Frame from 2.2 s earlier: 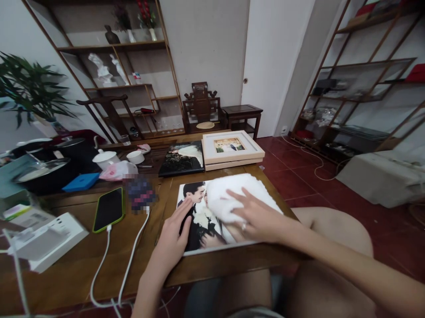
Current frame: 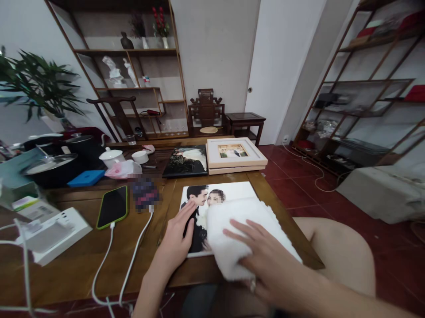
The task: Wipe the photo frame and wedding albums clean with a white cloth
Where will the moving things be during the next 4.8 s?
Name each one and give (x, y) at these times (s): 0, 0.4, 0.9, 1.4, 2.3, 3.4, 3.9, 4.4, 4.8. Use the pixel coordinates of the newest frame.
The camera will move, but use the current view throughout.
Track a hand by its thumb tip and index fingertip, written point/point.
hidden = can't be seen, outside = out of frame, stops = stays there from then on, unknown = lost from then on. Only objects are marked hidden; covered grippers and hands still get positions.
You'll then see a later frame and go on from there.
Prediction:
white fluffy cloth: (247, 234) (236, 189) (236, 235) (226, 192) (248, 202) (254, 240) (230, 189) (243, 250) (226, 190)
right hand: (242, 281)/(233, 269) (223, 203)/(217, 198) (231, 287)/(223, 274) (216, 209)/(210, 210) (245, 219)/(237, 221) (259, 280)/(245, 278) (218, 203)/(211, 205) (234, 309)/(228, 293) (215, 206)/(209, 205)

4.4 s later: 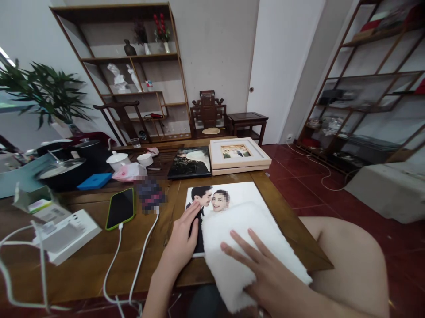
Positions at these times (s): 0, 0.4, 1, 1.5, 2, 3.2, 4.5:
white fluffy cloth: (248, 249) (230, 190) (238, 228) (224, 199) (243, 218) hidden (251, 195)
left hand: (199, 219)/(204, 205) (199, 219)/(204, 205) (199, 219)/(204, 205) (194, 216)/(197, 199) (202, 220)/(205, 205) (202, 220)/(208, 210) (203, 220)/(208, 209)
right hand: (242, 307)/(235, 292) (220, 206)/(213, 205) (238, 269)/(225, 260) (213, 220)/(207, 217) (240, 249)/(226, 243) unknown

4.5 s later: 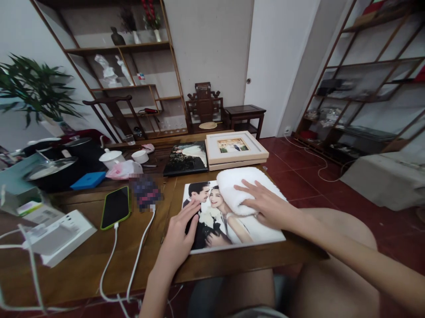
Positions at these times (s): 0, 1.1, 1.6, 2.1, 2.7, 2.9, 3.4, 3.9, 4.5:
white fluffy cloth: (248, 190) (262, 219) (240, 179) (268, 250) (242, 191) (259, 239) (232, 190) (238, 213) (236, 228)
right hand: (258, 211)/(239, 209) (279, 243)/(253, 245) (247, 189)/(228, 191) (284, 282)/(266, 292) (253, 203)/(232, 206) (278, 259)/(258, 271) (237, 204)/(223, 207) (244, 224)/(229, 229) (231, 253)/(227, 252)

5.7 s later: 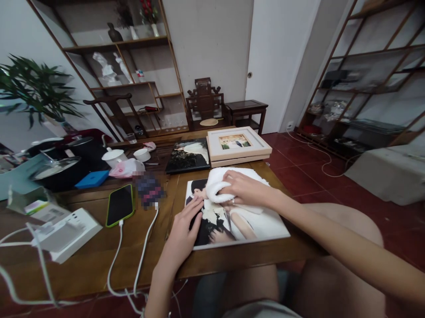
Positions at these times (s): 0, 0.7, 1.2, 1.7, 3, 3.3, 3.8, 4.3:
white fluffy cloth: (232, 185) (235, 190) (245, 239) (229, 188) (239, 197) (208, 182) (251, 182) (251, 230)
right hand: (226, 203)/(220, 199) (229, 208)/(216, 203) (242, 270)/(235, 272) (224, 205)/(212, 204) (239, 210)/(223, 209) (205, 191)/(195, 194) (258, 191)/(239, 190) (260, 251)/(247, 258)

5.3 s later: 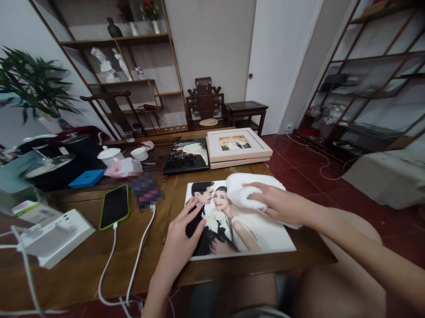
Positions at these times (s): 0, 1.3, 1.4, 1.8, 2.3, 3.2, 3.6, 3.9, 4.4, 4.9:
white fluffy cloth: (256, 193) (256, 224) (247, 199) (239, 215) (256, 182) (253, 183) (258, 205) (259, 234) (236, 199) (243, 191)
right hand: (266, 207)/(243, 204) (271, 249)/(246, 251) (256, 213)/(234, 213) (240, 240)/(223, 239) (258, 190)/(243, 190) (259, 192)/(242, 192) (278, 226)/(255, 229) (282, 261)/(253, 264) (239, 218)/(220, 217) (242, 207)/(226, 204)

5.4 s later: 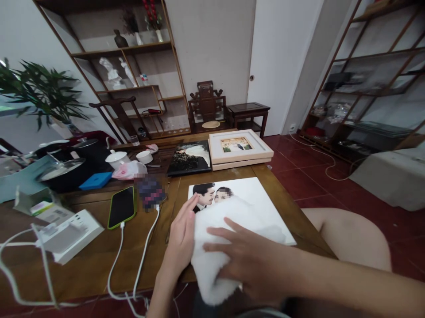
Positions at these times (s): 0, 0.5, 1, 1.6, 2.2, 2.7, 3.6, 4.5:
white fluffy cloth: (232, 243) (242, 193) (240, 188) (262, 250) (259, 212) (249, 188) (251, 193) (251, 202)
left hand: (193, 212)/(200, 198) (211, 223)/(212, 208) (211, 223)/(212, 209) (210, 222)/(213, 207) (210, 222)/(212, 205) stops
right hand: (233, 281)/(219, 278) (241, 205)/(226, 205) (241, 198)/(228, 197) (284, 284)/(257, 288) (266, 237)/(243, 232) (256, 200)/(237, 198) (261, 203)/(243, 204) (264, 217)/(244, 221)

